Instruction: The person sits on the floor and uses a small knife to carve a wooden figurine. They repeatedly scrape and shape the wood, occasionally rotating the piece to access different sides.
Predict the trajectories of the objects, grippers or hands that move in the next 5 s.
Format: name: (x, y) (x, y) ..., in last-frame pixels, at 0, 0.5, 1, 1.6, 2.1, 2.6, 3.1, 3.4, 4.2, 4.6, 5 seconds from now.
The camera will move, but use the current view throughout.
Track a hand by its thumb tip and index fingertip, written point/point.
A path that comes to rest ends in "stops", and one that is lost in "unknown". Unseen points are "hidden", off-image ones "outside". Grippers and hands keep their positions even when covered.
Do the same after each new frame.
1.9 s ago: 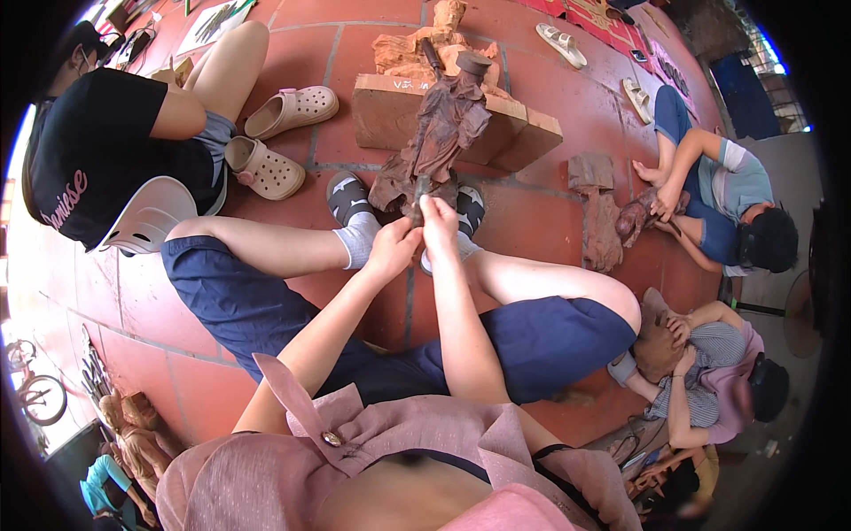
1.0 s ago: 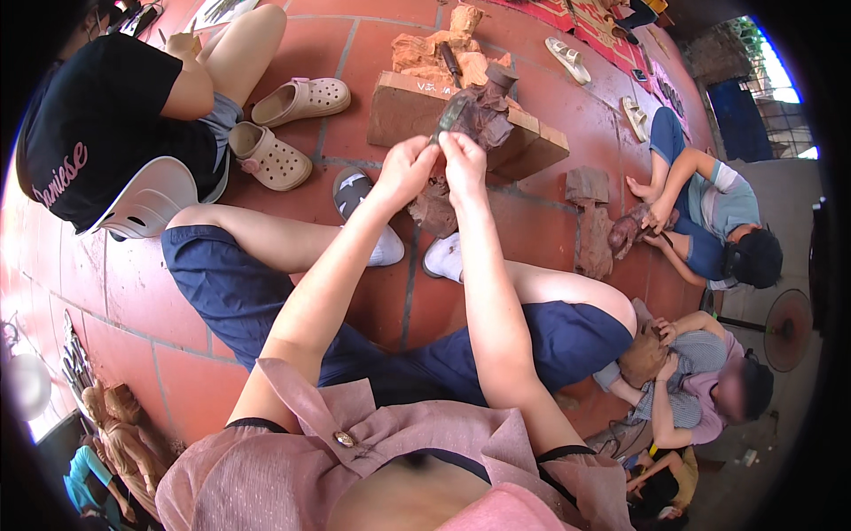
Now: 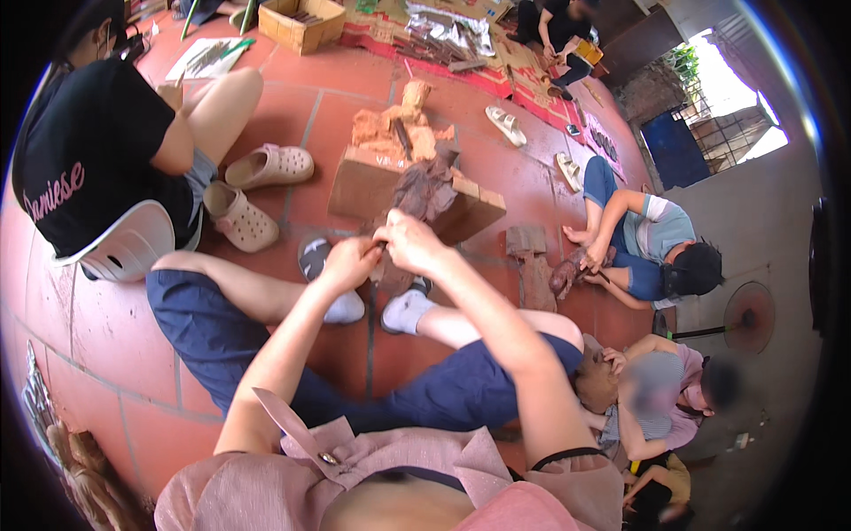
small dark carving knife: (382, 236) (471, 177) (440, 178) (447, 177) (431, 176) (448, 164) (428, 185) (432, 179) (415, 171) (411, 168) (401, 176)
left hand: (380, 253)/(377, 255) (430, 252)/(417, 216) (456, 227)/(420, 187) (438, 228)/(423, 190) (377, 274)/(376, 242) stops
right hand: (391, 246)/(380, 238) (463, 181)/(472, 180) (426, 183)/(432, 179) (428, 182)/(432, 178) (425, 185)/(419, 179) (435, 174)/(429, 168) (423, 189)/(418, 182) (423, 181)/(419, 174) (404, 179)/(406, 177) (402, 177)/(408, 170) (395, 192)/(399, 183)

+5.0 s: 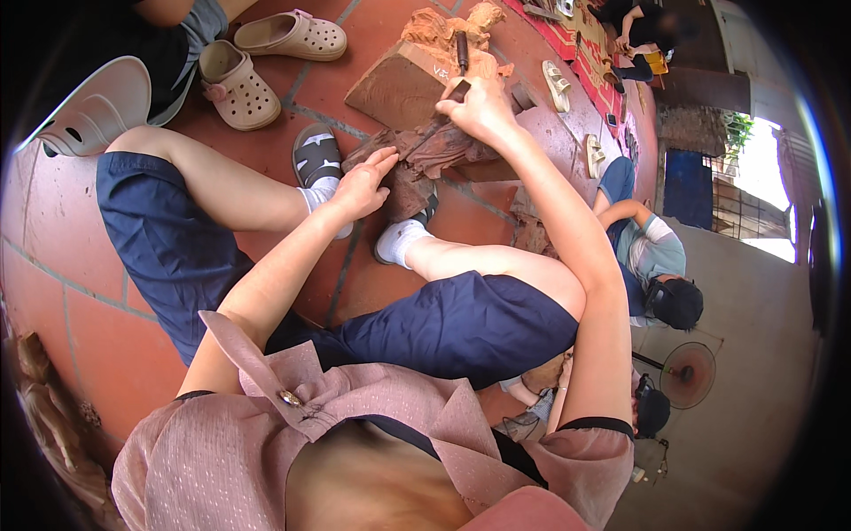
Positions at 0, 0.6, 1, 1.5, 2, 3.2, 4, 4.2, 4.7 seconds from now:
small dark carving knife: (455, 96) (473, 97) (464, 112) (476, 104) (490, 107) (451, 135) (475, 115) (450, 132) (554, 82)
right hand: (441, 111)/(448, 102) (455, 105)/(462, 102) (446, 119)/(448, 115) (467, 103)/(461, 99) (481, 114)/(471, 107) (445, 133)/(439, 127) (461, 124)/(455, 118) (444, 131)/(440, 127) (551, 78)/(549, 73)

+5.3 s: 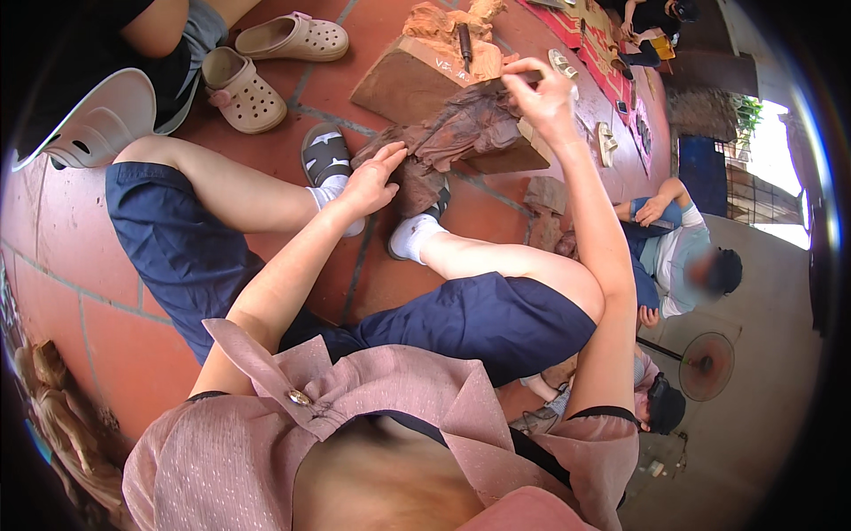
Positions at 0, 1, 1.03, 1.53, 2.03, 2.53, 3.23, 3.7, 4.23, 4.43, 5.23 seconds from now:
small dark carving knife: (521, 78) (521, 90) (528, 88) (482, 98) (547, 81) (534, 87) (531, 76) (517, 81) (524, 78) (518, 78) (498, 79)
right hand: (507, 77)/(508, 73) (509, 88)/(504, 83) (513, 87)/(509, 81) (485, 94)/(481, 88) (535, 80)/(534, 70) (518, 84)/(516, 77) (516, 76)/(515, 74) (509, 77)/(512, 74) (512, 79)/(511, 73) (480, 89)/(478, 82) (499, 73)/(496, 71)

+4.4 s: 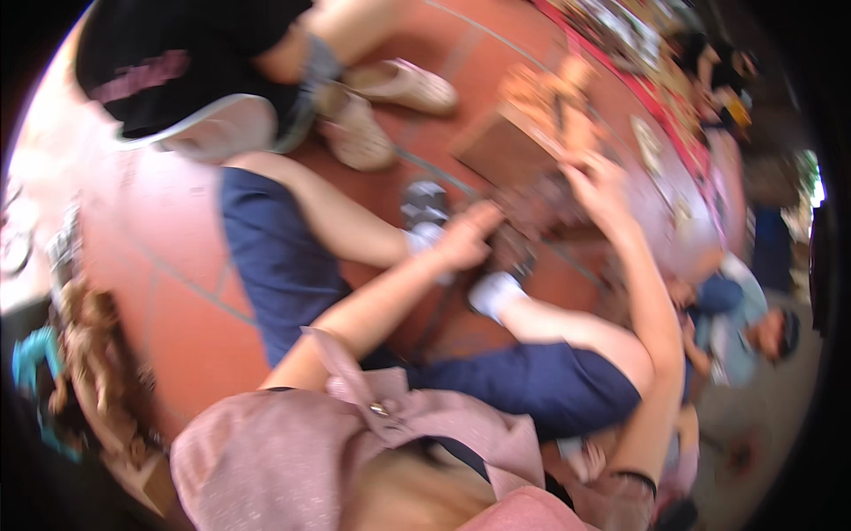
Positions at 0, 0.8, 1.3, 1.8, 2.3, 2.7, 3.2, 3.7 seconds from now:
small dark carving knife: (604, 158) (587, 155) (553, 165) (550, 125) (541, 147) (537, 145) (548, 134) (530, 222)
left hand: (480, 241)/(500, 213) (475, 241)/(496, 207) (477, 240)/(496, 207) (429, 258)/(435, 222) (425, 286)/(450, 233) (427, 285)/(448, 233) (431, 255)/(442, 223) unknown
right hand: (571, 165)/(569, 158) (588, 149)/(586, 147) (560, 153)/(559, 152) (556, 114)/(555, 114) (538, 138)/(537, 138) (538, 134)/(536, 131) (557, 131)/(553, 123) (541, 219)/(533, 212)

